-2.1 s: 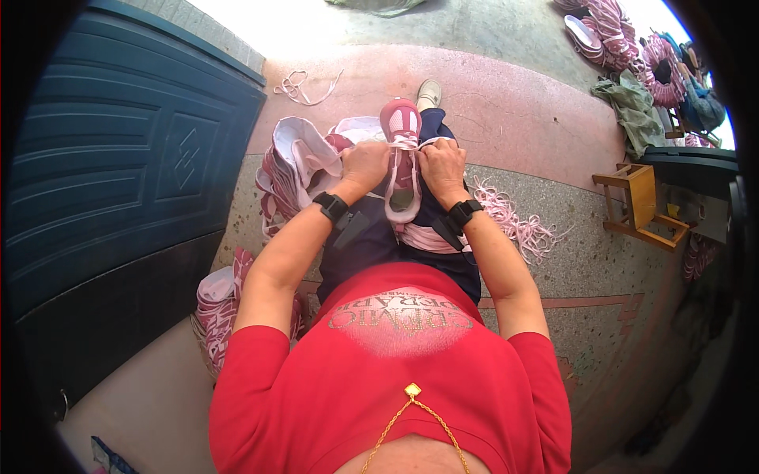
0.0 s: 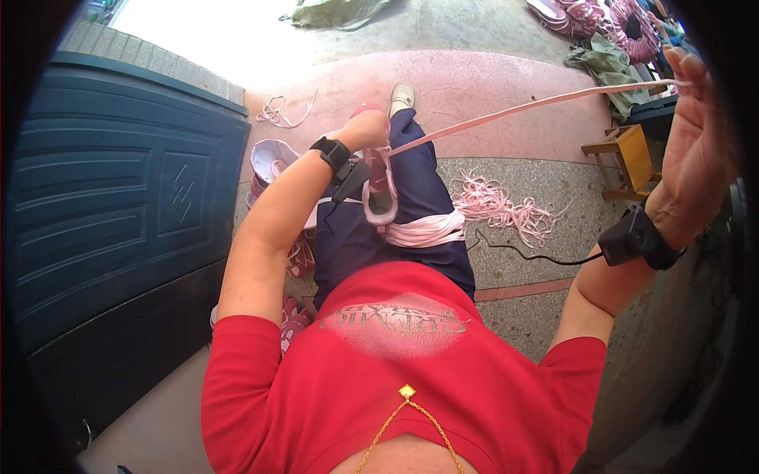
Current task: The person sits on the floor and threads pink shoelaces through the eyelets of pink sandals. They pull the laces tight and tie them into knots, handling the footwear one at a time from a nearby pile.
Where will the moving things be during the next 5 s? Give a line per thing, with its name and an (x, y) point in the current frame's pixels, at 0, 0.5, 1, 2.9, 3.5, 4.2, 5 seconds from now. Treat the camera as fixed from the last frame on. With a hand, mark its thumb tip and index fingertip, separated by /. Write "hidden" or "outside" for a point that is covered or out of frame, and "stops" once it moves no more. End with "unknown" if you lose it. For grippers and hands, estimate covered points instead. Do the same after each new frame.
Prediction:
pale pink shoelace: (394, 150) (396, 150) (378, 150) (368, 149) (374, 152) (366, 147) (367, 154)
left hand: (382, 141)/(378, 140) (389, 138)/(388, 134) (354, 143)/(359, 135) (167, 72)/(164, 92) (334, 150)/(335, 161) (200, 34)/(211, 26) (129, 179)/(132, 174)

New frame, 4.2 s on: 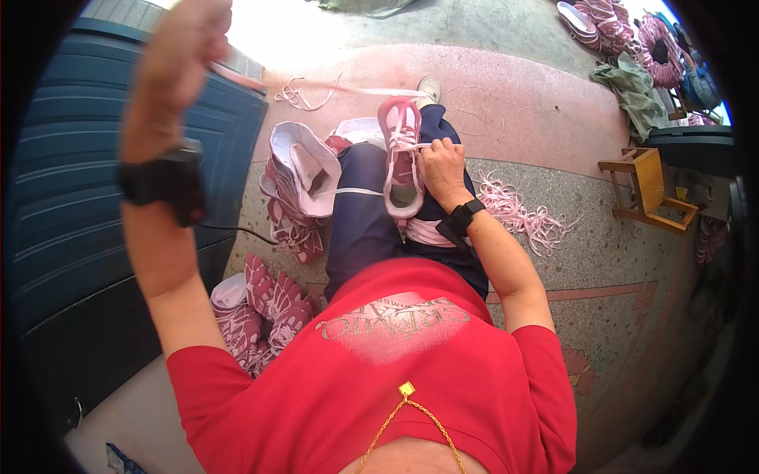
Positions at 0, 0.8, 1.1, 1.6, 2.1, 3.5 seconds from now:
left hand: outside (141, 149)/(145, 144) (264, 150)/(269, 146) (385, 158)/(385, 160) (388, 149)/(384, 151) (393, 160)/(386, 163)

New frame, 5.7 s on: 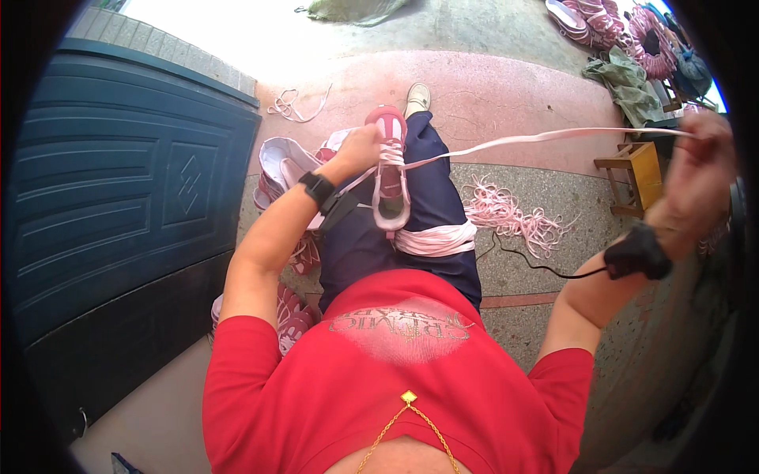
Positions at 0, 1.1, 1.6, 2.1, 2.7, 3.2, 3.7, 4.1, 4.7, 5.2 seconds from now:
left hand: (382, 146)/(378, 139) (344, 156)/(339, 151) (379, 148)/(376, 153) (379, 152)/(382, 165) (143, 114)/(155, 115) (373, 172)/(372, 173) (382, 174)/(378, 178) (390, 179)/(389, 166) (393, 173)/(390, 164) (401, 185)/(403, 174)
right hand: (691, 103)/(687, 122) (445, 91)/(451, 109) unknown

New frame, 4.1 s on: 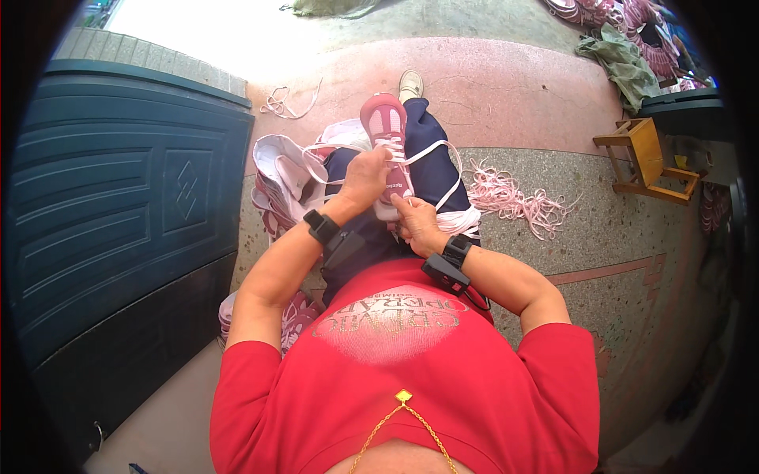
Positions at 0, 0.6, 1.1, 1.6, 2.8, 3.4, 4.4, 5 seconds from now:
left hand: (388, 168)/(387, 156) (391, 162)/(388, 153) (400, 174)/(401, 162) (390, 206)/(396, 192) (378, 163)/(376, 146) (146, 240)/(141, 229) (367, 154)/(366, 154) (394, 156)/(388, 153)
right hand: (393, 192)/(399, 206) (397, 165)/(402, 161) (412, 136)/(413, 147) (399, 162)/(399, 162) (394, 160)/(390, 151) (580, 228)/(579, 231) (386, 162)/(380, 152) (402, 157)/(402, 143)

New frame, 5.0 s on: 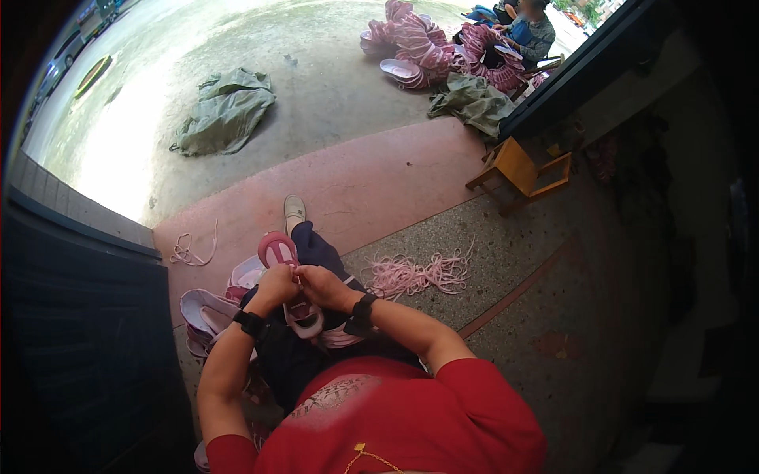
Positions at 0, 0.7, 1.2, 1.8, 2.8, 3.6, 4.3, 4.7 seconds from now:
left hand: (296, 282)/(291, 282) (291, 282)/(289, 275) (275, 291)/(272, 287) (229, 316)/(230, 310) (259, 311)/(256, 298) (166, 271)/(167, 261) (278, 307)/(282, 307) (279, 294)/(278, 298)
right hand: (302, 282)/(298, 270) (303, 269)/(299, 261) (296, 281)/(291, 274) (312, 288)/(307, 283) (373, 265)/(374, 262) (320, 285)/(322, 285) (309, 285)/(313, 282) (313, 282)/(315, 279)

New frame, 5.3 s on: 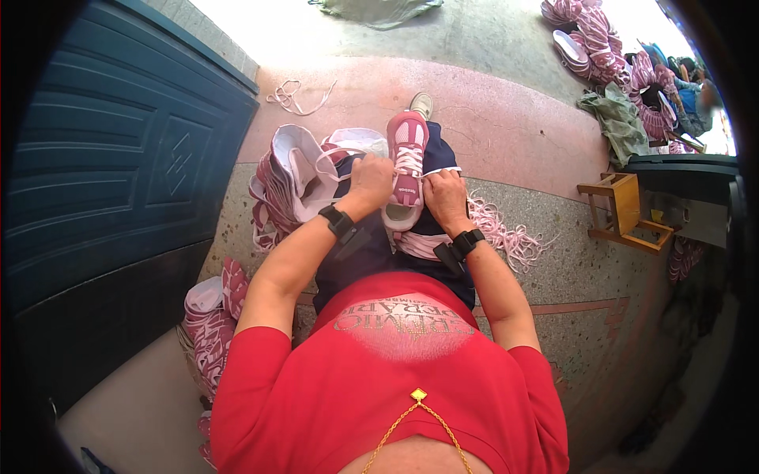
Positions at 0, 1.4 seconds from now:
left hand: (391, 171)/(387, 172) (438, 164)/(438, 156)

